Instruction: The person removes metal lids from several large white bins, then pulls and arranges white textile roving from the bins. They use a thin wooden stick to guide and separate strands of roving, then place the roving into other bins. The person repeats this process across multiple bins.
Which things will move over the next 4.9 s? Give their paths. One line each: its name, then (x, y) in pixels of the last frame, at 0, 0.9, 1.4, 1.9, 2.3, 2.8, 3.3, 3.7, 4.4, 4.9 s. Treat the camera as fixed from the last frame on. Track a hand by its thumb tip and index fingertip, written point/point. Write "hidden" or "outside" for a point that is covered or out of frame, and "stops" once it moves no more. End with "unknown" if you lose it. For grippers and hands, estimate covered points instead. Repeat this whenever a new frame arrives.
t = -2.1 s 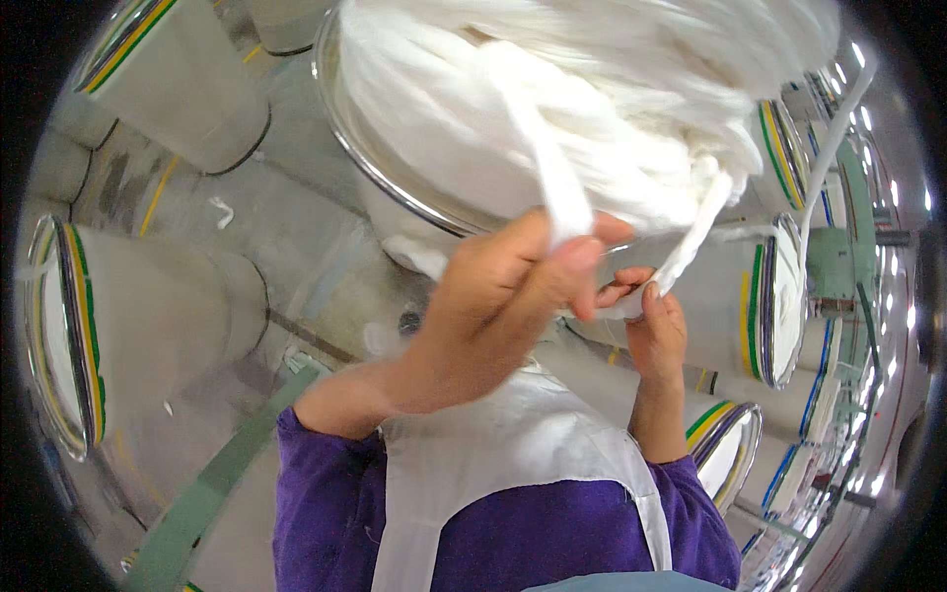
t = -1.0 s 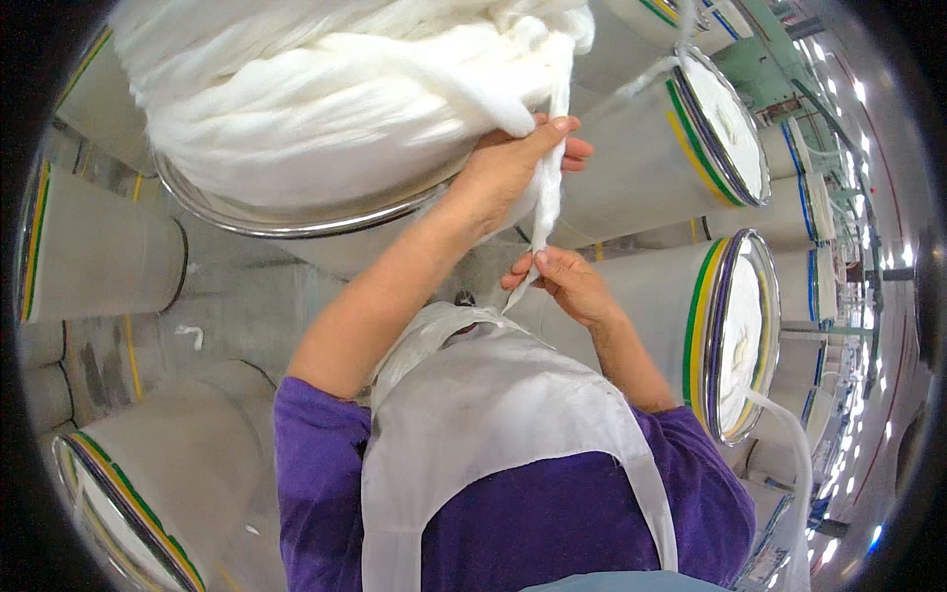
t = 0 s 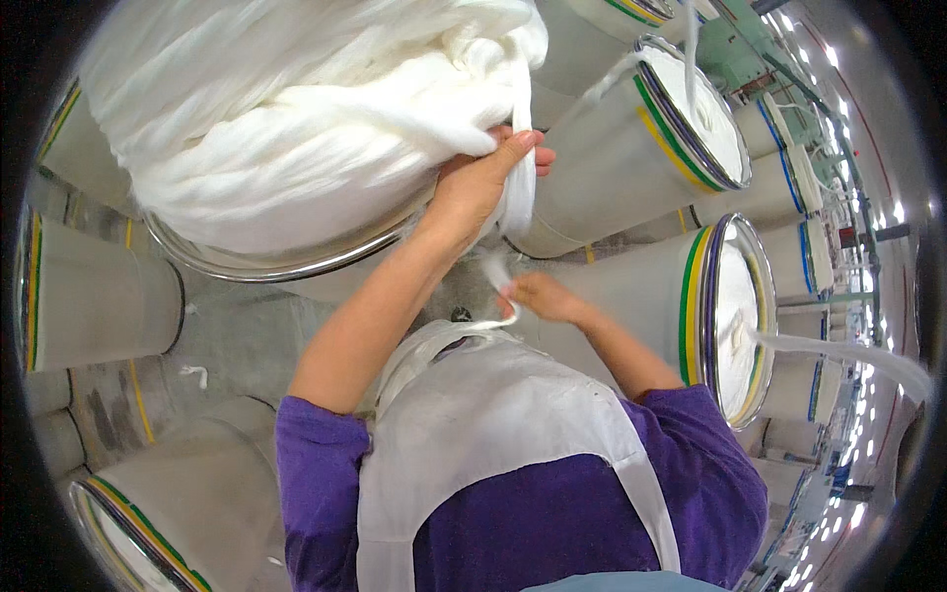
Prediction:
loose heap of white roving: (318, 118) (326, 149) (331, 146) (335, 140) (318, 128) (291, 58) (289, 19) (278, 20) (283, 1) outside
left hand: (538, 134)/(537, 141) (469, 262)/(476, 254) (467, 264)/(478, 260) (485, 289)/(493, 292) (471, 271)/(499, 270) (370, 122)/(429, 100) (526, 22)/(531, 15) outside (576, 12)/outside outside
right hand: (503, 296)/(504, 308) (467, 329)/(474, 327) (501, 331)/(509, 330) (501, 342)/(507, 333) (541, 236)/(526, 213) (555, 135)/(542, 121) (534, 81)/(552, 63) (573, 50)/(554, 64) (536, 58)/(544, 65) (405, 374)/(401, 376)

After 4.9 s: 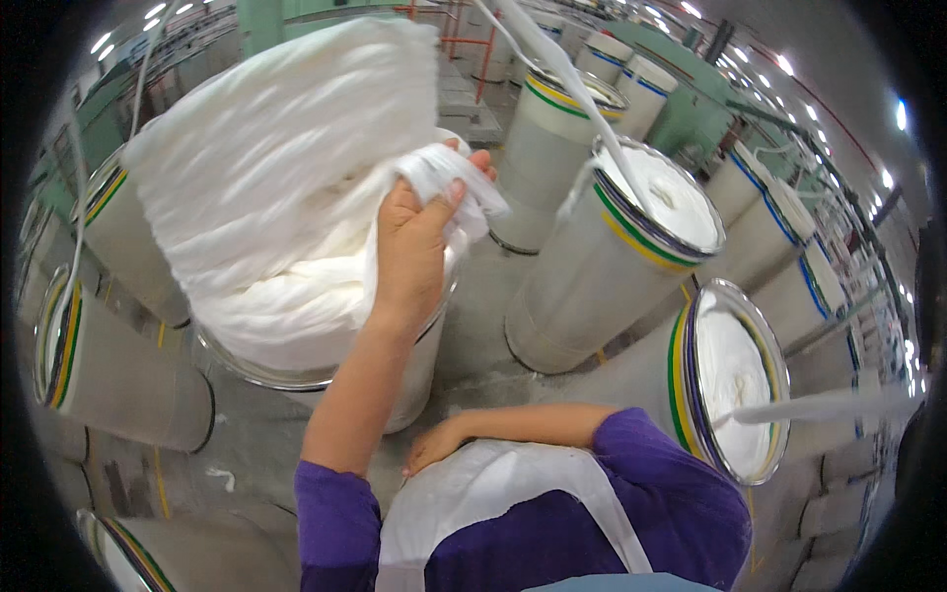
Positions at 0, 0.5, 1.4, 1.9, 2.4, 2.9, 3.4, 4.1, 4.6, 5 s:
loose heap of white roving: (303, 192) (298, 195) (292, 201) (304, 195) (310, 212) (307, 222) (314, 231) (314, 235) (304, 197) (276, 187)
thin wooden stick: hidden hidden (481, 140) (489, 142) (508, 145) (529, 176) (524, 162) (500, 222) (549, 98) (353, 78)
left hand: (460, 181)/(453, 145) (476, 228)/(475, 189) (507, 250)/(496, 231) (507, 245)/(516, 231) (513, 248)/(526, 234) (510, 236)/(509, 245) (508, 219)/(504, 218) (417, 251)/(446, 231) (296, 426)/(274, 412) (166, 166)/(155, 129)
right hand: (411, 477)/(411, 481) (435, 463)/(433, 462) (468, 155)/(447, 163) (493, 182)/(488, 162) (503, 211)/(495, 200) (513, 219)/(495, 206) (493, 213)/(493, 193) (476, 209)/(450, 224) (520, 107)/(487, 100) (336, 91)/(343, 89)

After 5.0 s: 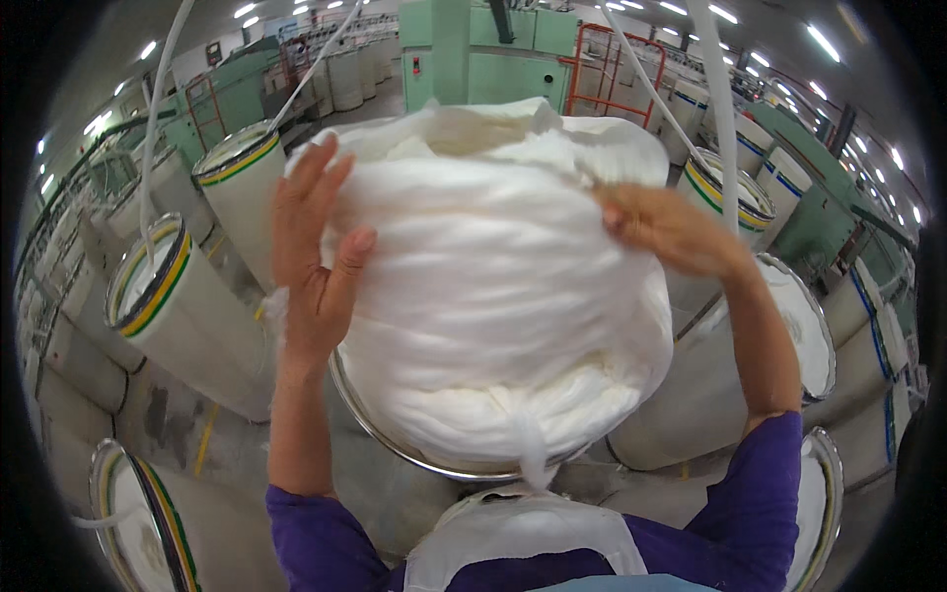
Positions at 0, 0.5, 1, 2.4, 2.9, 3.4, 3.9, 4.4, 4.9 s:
loose heap of white roving: (488, 281) (491, 275) (478, 284) (556, 281) (534, 289) (536, 307) (494, 322) (473, 302) (477, 305)
thin wooden stick: (610, 195) hidden hidden (830, 473) (854, 322) (778, 334) (724, 340) (786, 349) (772, 385)
striped-rim white bin of roving: (710, 370) (710, 370) (710, 370) (710, 370) (710, 370) (710, 370) (710, 370) (776, 339) (752, 352)
left hand: (368, 230)/(357, 174) (474, 411)/(460, 395) (471, 414)/(458, 398) (457, 127)/(461, 106) (438, 56)/(435, 57) (445, 576)/(436, 558) (577, 486)/(567, 466) (561, 485)/(554, 467) (592, 447)/(597, 442)
right hand: (601, 215)/(585, 194) (654, 319)/(628, 296) (436, 104)/(463, 102) (814, 495)/(810, 496) (844, 359)/(830, 342) unknown

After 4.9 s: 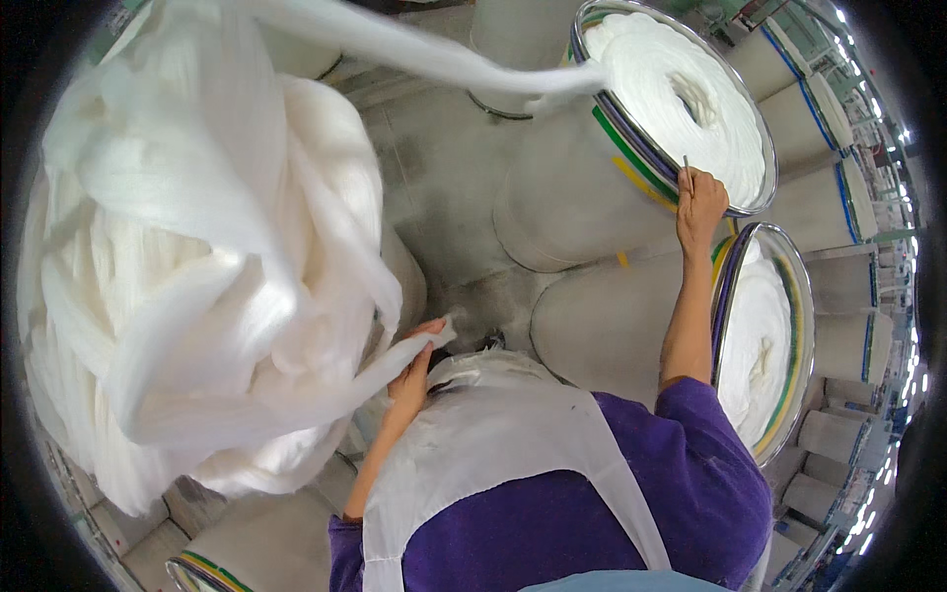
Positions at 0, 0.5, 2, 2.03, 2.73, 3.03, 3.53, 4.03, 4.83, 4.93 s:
loose heap of white roving: (207, 274) (208, 293) (179, 309) (181, 308) (183, 305) (186, 296) (171, 301) (159, 323) (178, 325) (182, 329)
thin wooden stick: (688, 175) (498, 228) (575, 187) (576, 187) (606, 208) (623, 210) (569, 226) (440, 147) (468, 185) (486, 181)
white roving tail strand: (562, 98) (562, 98) (532, 205) (531, 205) (556, 207) (564, 198) (562, 208) (563, 270) (560, 242) (555, 254)
left hand: (429, 344)/(436, 330) (449, 344)/(444, 324) (548, 285)/(555, 280) (550, 289)/(558, 286) (511, 254)/(504, 214) (468, 222)/(487, 202) (498, 241)/(463, 179) (548, 288)/(545, 259) (547, 298)/(561, 274) (548, 297)/(563, 273)
right hand: (682, 173)/(685, 172) (509, 222)/(504, 208) (528, 251)/(540, 213) (531, 248)/(544, 213) (535, 261)/(554, 225) (551, 252)/(564, 232) (529, 267)/(540, 254) (444, 188)/(440, 228) (501, 283)/(513, 255) (504, 276)/(507, 255)

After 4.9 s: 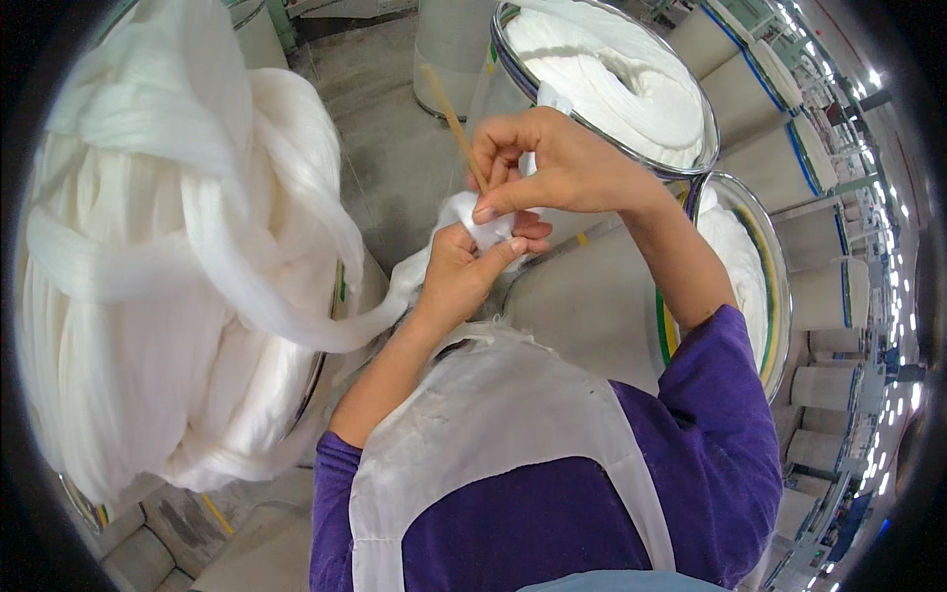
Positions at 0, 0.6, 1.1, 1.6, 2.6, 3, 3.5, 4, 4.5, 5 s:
loose heap of white roving: (185, 266) (187, 260) (178, 258) (155, 275) (99, 381) stops
thin wooden stick: (456, 133) (456, 117) (512, 130) (581, 102) (549, 245) (444, 403) (554, 510) (668, 565) outside outside
white roving tail strand: (521, 207) (508, 222) (522, 168) (535, 144) (500, 168) (500, 168) hidden hidden hidden hidden
left hand: (520, 241)/(531, 220) (495, 215)/(499, 225) (509, 202)/(511, 215) (520, 180)/(529, 199) (379, 393)/(375, 375) (361, 418)/(369, 402) (500, 516)/(512, 503) (550, 501)/(553, 490) (685, 527)/(686, 524) (708, 579)/(711, 582)
right hand: (479, 210)/(479, 198) (463, 188)/(456, 167) (487, 187)/(484, 176) (625, 87)/(614, 89) (532, 248)/(514, 245) (430, 421)/(443, 421) (540, 523)/(541, 518) (661, 570)/(655, 563) outside outside

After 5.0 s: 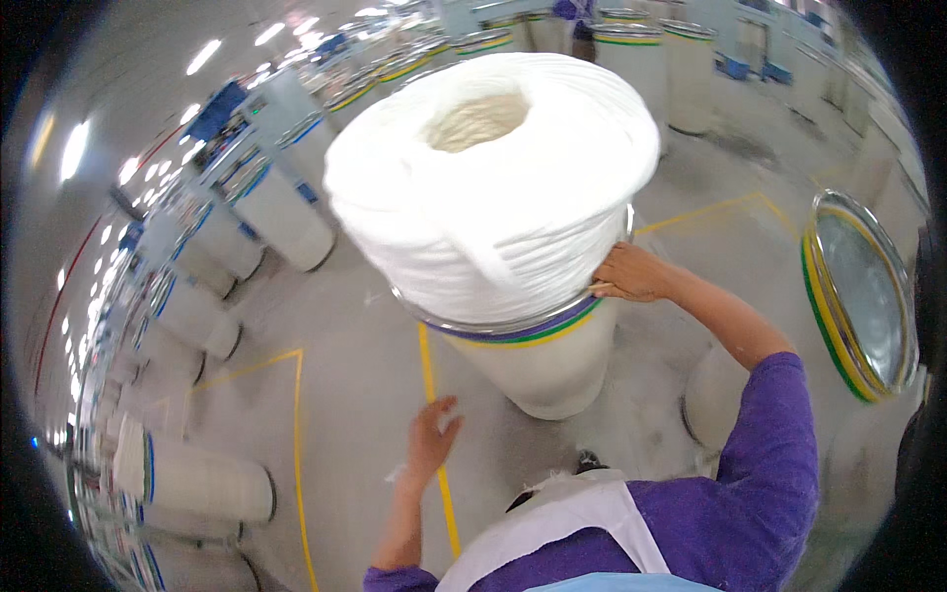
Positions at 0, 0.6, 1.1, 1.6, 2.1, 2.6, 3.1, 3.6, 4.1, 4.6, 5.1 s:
thin wooden stick: (604, 286) (510, 373) hidden hidden hidden hidden outside hidden outside outside outside
white bin with tall roving coil: (503, 266) (527, 221) (608, 282) (736, 394) (815, 527) hidden hidden hidden hidden hidden hidden
left hand: (461, 420)/(451, 402) (406, 312)/(410, 298) (488, 294)/(499, 279) (610, 346)/(629, 338) (725, 488)/(741, 479) (729, 587)/(747, 580) (737, 579)/(755, 571) outside outside unknown
right hand: (596, 296)/(600, 279) (521, 366)/(531, 357) (493, 426)/(500, 400) (586, 516)/(618, 494) outside unknown

